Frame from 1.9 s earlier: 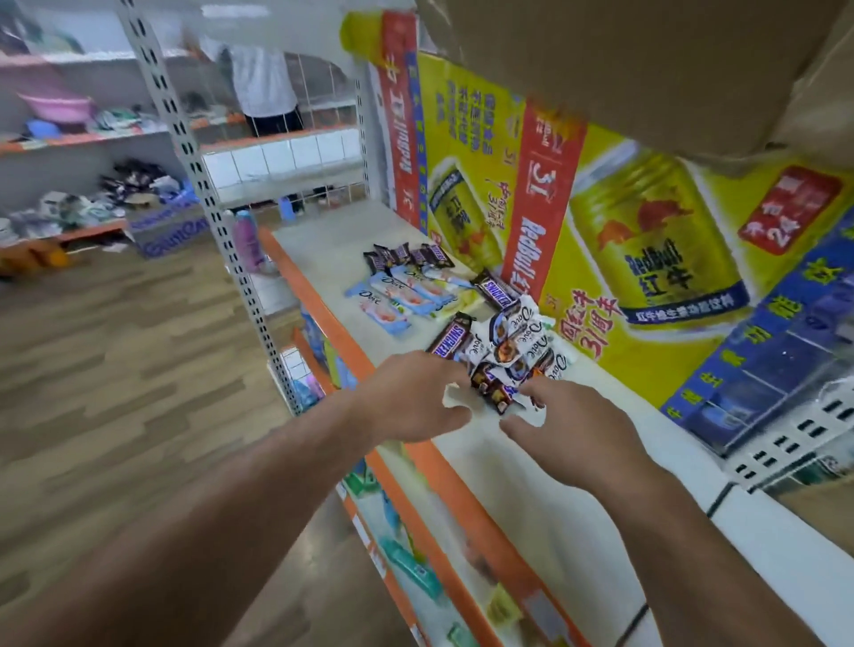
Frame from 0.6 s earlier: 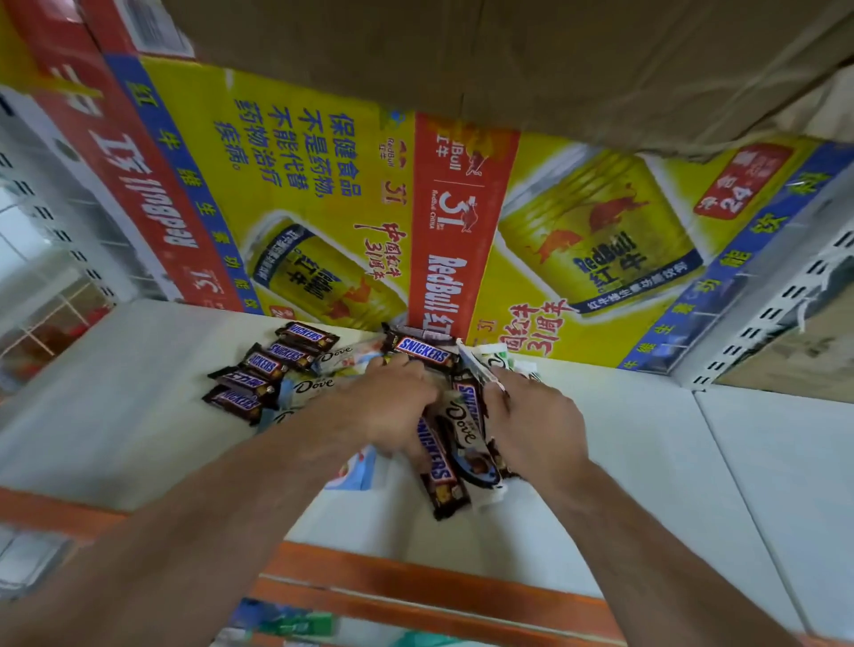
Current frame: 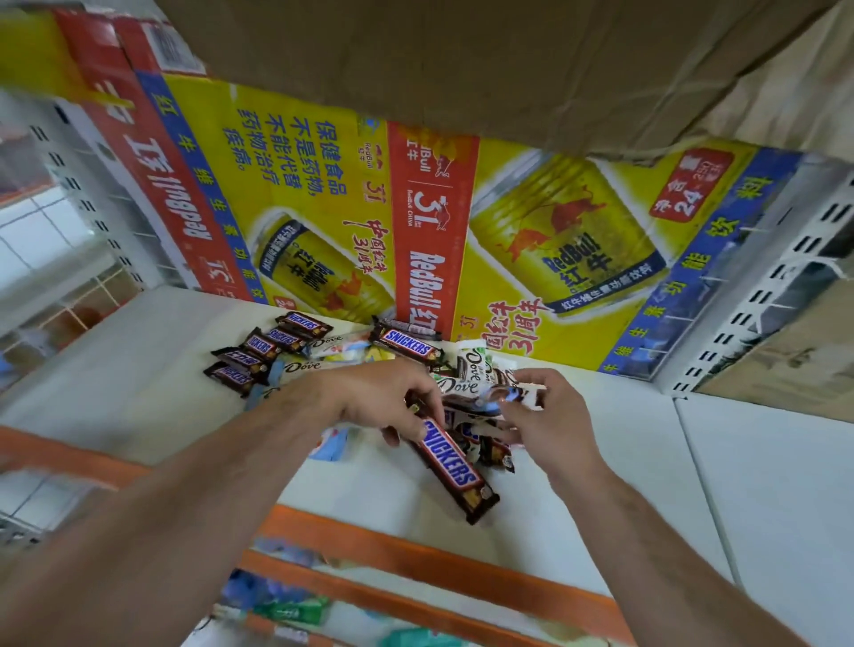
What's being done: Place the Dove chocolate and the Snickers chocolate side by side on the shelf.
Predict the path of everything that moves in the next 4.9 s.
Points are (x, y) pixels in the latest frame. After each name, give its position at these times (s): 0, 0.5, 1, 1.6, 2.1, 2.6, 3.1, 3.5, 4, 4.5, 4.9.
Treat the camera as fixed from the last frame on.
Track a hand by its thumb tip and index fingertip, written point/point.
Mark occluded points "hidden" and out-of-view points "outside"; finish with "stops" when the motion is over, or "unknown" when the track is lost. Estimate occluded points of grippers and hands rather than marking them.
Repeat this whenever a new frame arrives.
Snickers bar: (451, 460) (558, 506) (673, 565) outside outside outside outside outside outside outside outside
white and blue Dove bar: (491, 388) (595, 448) (767, 564) outside outside outside outside outside outside outside outside
left hand: (422, 433)/(438, 425) (512, 497)/(529, 477) (607, 556)/(640, 533) outside outside outside outside outside outside outside outside
right hand: (503, 406)/(510, 382) (633, 471)/(635, 450) (825, 631)/(844, 609) outside unknown

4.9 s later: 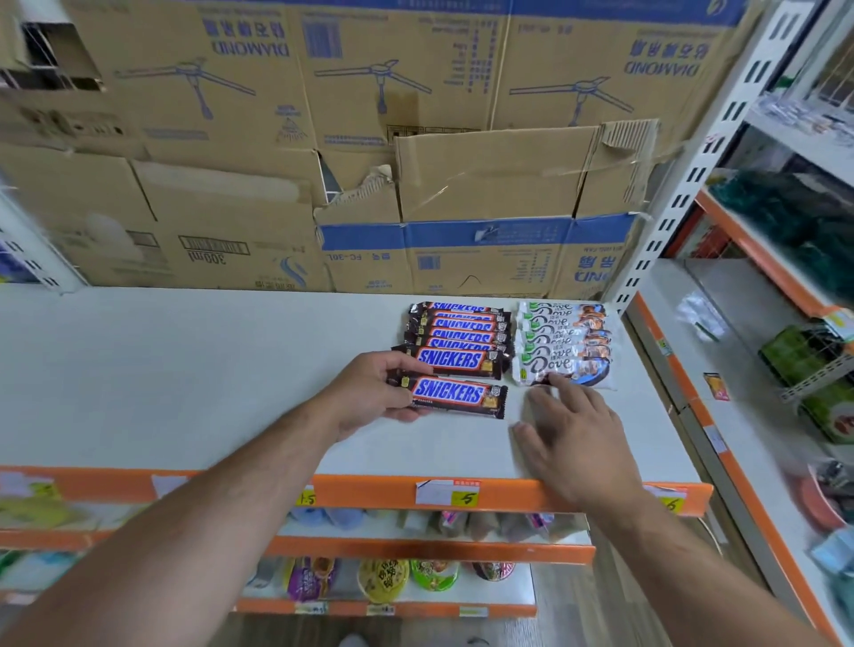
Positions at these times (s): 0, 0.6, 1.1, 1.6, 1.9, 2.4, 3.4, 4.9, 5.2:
Snickers bar: (450, 394) (450, 373) (454, 367) stops
left hand: (411, 404)/(428, 378) (423, 375)/(421, 353) (430, 368)/(424, 345) (432, 384)/(414, 331) (412, 423)/(388, 378) (247, 443)/(240, 402) outside outside outside
right hand: (521, 425)/(530, 399) (522, 427)/(532, 402) (523, 425)/(531, 401) (525, 429)/(531, 411) (519, 433)/(524, 422) (310, 459)/(332, 429) outside outside outside

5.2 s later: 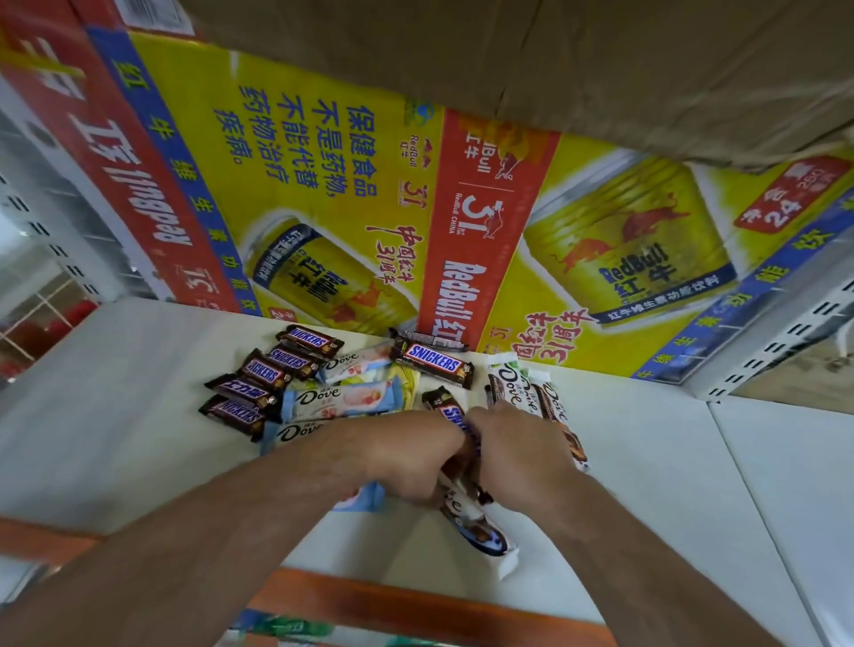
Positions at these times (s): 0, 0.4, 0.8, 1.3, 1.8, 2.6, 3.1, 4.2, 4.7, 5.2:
white and blue Dove bar: (471, 518) (488, 510) (602, 543) outside outside outside outside outside outside outside
Snickers bar: (454, 418) (488, 444) (629, 458) outside outside outside outside outside outside outside
left hand: (439, 497)/(454, 474) (464, 494)/(476, 466) (563, 512)/(585, 498) outside outside outside outside outside outside outside
right hand: (476, 451)/(471, 424) (488, 454)/(496, 456) (645, 470)/(634, 466) outside outside outside outside outside outside outside

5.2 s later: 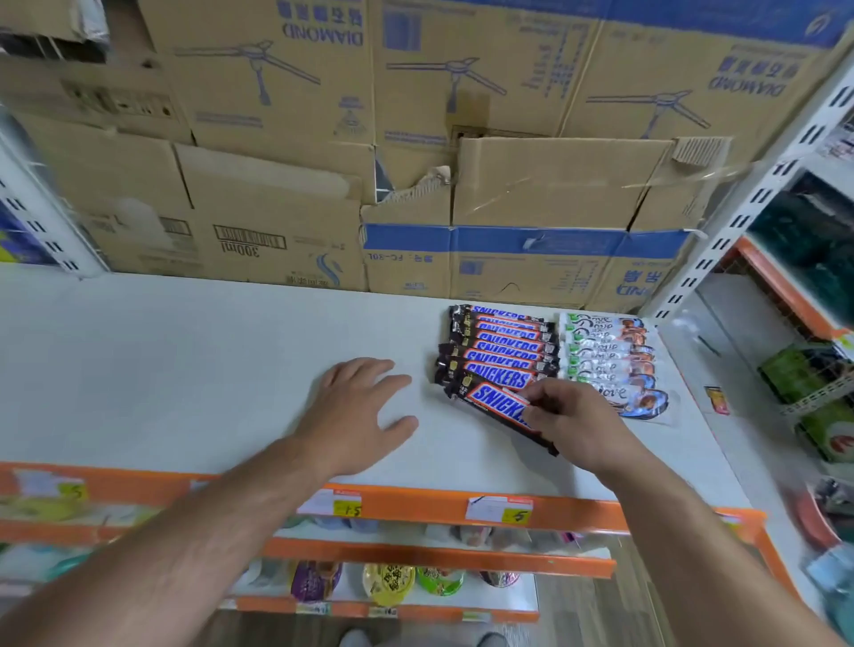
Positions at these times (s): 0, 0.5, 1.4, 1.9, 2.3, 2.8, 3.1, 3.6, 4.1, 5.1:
Snickers bar: (502, 403) (491, 393) (492, 382) stops
left hand: (413, 418)/(408, 377) (410, 415)/(409, 374) (413, 417)/(409, 375) (412, 418)/(407, 375) (361, 434)/(358, 389) outside/(3, 418) outside outside outside outside
right hand: (526, 412)/(520, 412) (517, 392)/(507, 386) (516, 381)/(519, 397) (519, 412)/(525, 383) (427, 451)/(442, 444) (44, 470)/(68, 426) outside outside outside outside

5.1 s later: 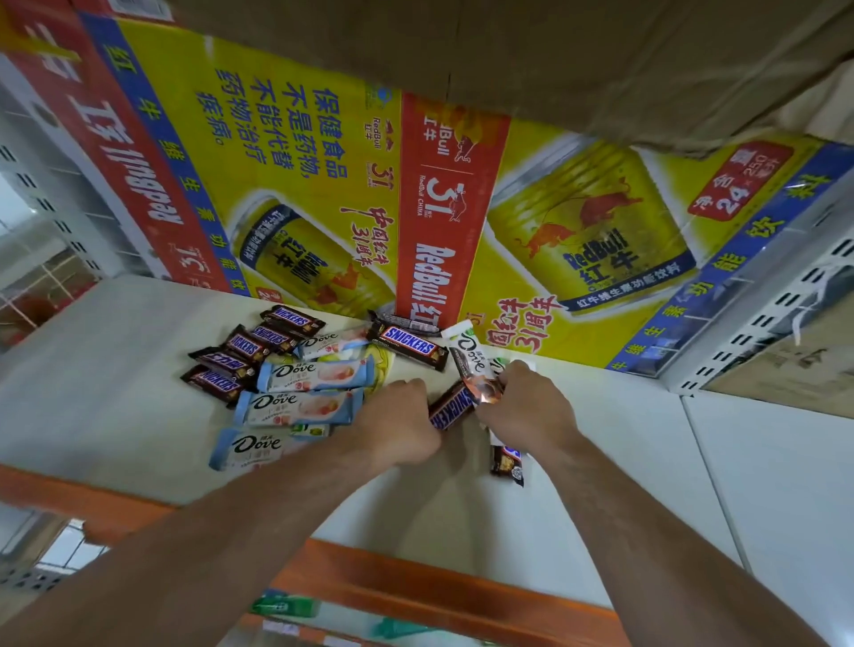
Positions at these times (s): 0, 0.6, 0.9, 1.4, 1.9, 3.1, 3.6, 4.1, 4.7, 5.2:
Snickers bar: (451, 406) (460, 377) (542, 425) (671, 498) outside outside outside outside outside outside
white and orange Dove bar: (474, 363) (514, 344) (590, 388) (740, 468) outside outside outside outside outside outside
left hand: (438, 425)/(421, 408) (446, 396)/(451, 385) (533, 442)/(537, 428) (651, 496)/(680, 500) outside outside outside outside outside outside
right hand: (485, 404)/(502, 390) (536, 373)/(539, 378) (626, 424)/(619, 420) (784, 515)/(780, 515) outside outside outside outside outside outside

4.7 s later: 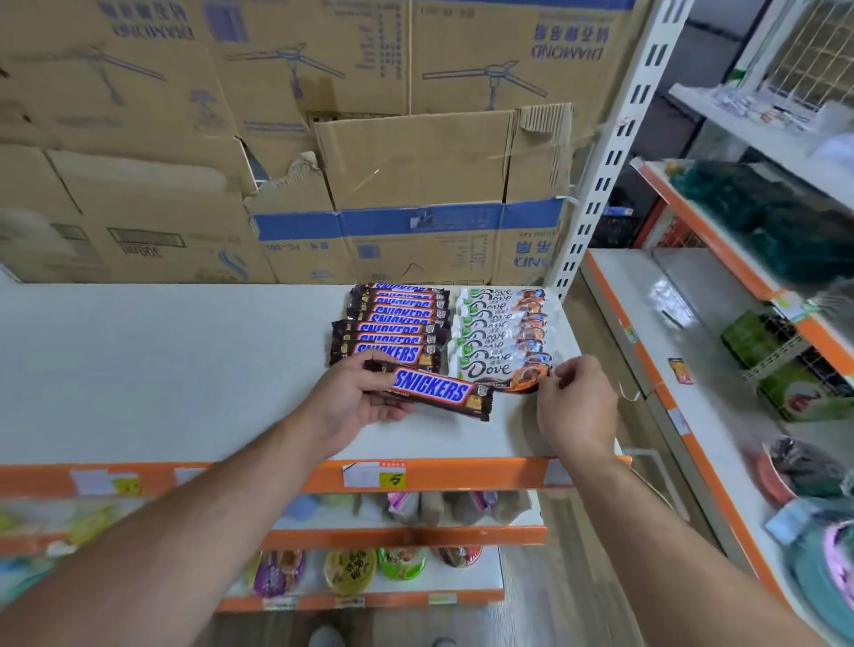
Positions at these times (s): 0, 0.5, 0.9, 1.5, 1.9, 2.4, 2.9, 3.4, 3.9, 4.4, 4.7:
Snickers bar: (430, 388) (406, 364) (390, 370) (395, 368) (390, 363) (390, 363) (390, 363) hidden hidden hidden hidden
left hand: (395, 384)/(399, 368) (370, 390)/(378, 354) (364, 387)/(364, 356) (366, 374)/(360, 345) (345, 393)/(323, 350) (230, 436)/(227, 412) outside outside outside outside outside
right hand: (548, 375)/(556, 379) (467, 428)/(468, 391) (471, 428)/(476, 402) (475, 428)/(478, 404) (474, 432)/(476, 410) (343, 461)/(345, 439) outside outside outside outside outside

